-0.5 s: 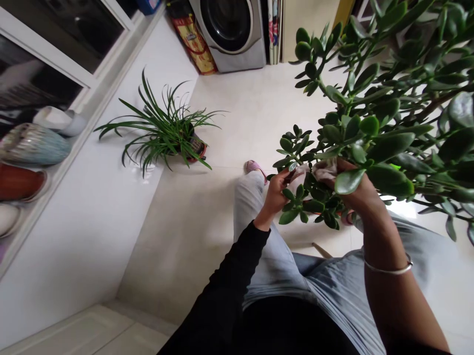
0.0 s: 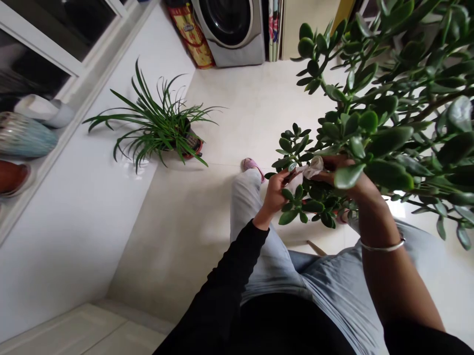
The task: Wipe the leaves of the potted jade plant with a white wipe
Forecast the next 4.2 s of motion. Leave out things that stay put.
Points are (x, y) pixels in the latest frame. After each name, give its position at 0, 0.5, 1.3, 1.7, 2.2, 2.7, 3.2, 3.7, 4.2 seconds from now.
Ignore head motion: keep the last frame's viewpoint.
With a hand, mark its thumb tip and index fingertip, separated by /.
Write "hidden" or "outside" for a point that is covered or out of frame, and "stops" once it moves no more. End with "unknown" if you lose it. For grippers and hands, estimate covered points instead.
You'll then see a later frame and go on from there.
white wipe: (310, 169) (316, 172) (314, 183) (326, 189) (316, 203) (361, 225) (359, 174) (370, 177) (368, 185)
left hand: (307, 182)/(303, 172) (302, 177)/(301, 171) (308, 181)/(302, 173) (302, 179)/(296, 172) (277, 185)/(281, 181) (310, 215)/(305, 196) (356, 160)/(335, 149) (366, 159)/(349, 170) (357, 170)/(346, 170)

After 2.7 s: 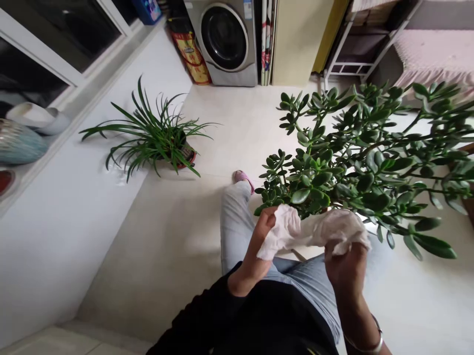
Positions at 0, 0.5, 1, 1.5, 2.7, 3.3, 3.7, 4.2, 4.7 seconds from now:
white wipe: (313, 230) (313, 198) (319, 200) (318, 205) (325, 200) (327, 201) (364, 226) (322, 198) (322, 200)
left hand: (282, 223)/(282, 211) (308, 191)/(299, 181) (315, 190)/(307, 195) (310, 196)/(307, 195) (311, 184)/(316, 170) (309, 188)/(324, 178) (309, 185)/(318, 180) (310, 189)/(321, 184) (305, 194)/(319, 187)

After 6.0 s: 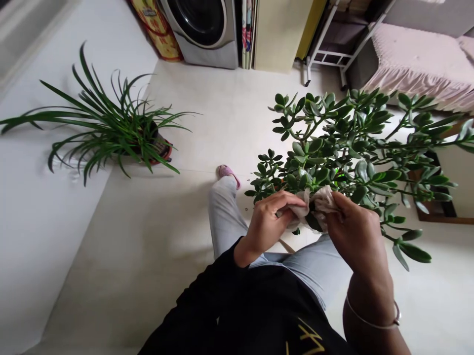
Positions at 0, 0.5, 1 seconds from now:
white wipe: (313, 206) (322, 207) (333, 227)
left hand: (291, 209)/(308, 209) (295, 209)/(301, 209) (278, 198)/(274, 199)
right hand: (327, 210)/(325, 217) (331, 208)/(331, 210) (344, 235)/(348, 234)

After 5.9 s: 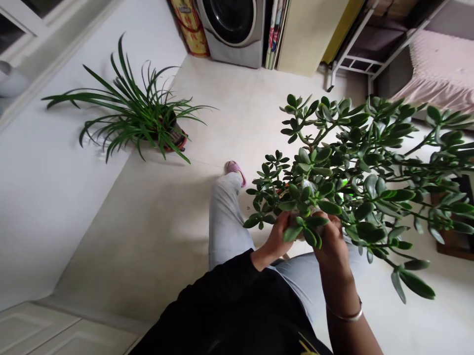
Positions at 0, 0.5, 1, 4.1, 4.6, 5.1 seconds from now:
white wipe: (305, 213) (307, 209) (307, 212) (286, 214) (283, 213) (289, 206)
right hand: (303, 222)/(304, 225) (304, 213)/(301, 208) (312, 226)/(313, 218) (310, 215)/(309, 216) (306, 216)/(303, 215) (307, 220)/(302, 213)

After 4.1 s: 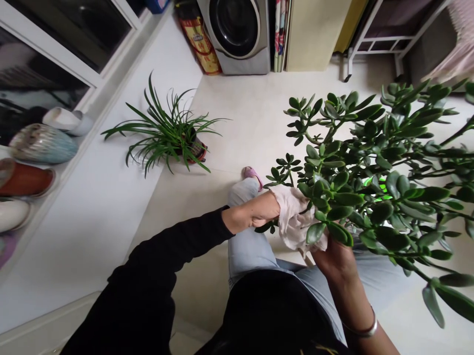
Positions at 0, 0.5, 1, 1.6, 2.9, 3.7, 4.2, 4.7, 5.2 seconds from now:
white wipe: (296, 219) (294, 218) (298, 211) (296, 215) (308, 218) (304, 216) (302, 217) (308, 217) (308, 217)

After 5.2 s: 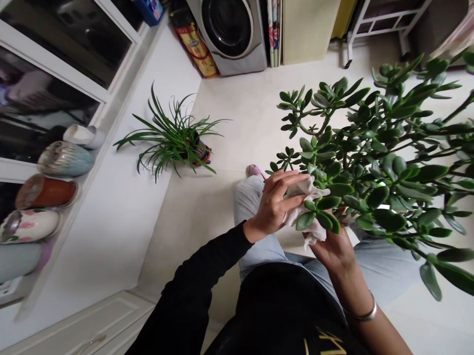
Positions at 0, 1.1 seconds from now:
white wipe: (305, 205) (303, 196)
left hand: (308, 204)/(310, 200) (314, 180)/(318, 173)

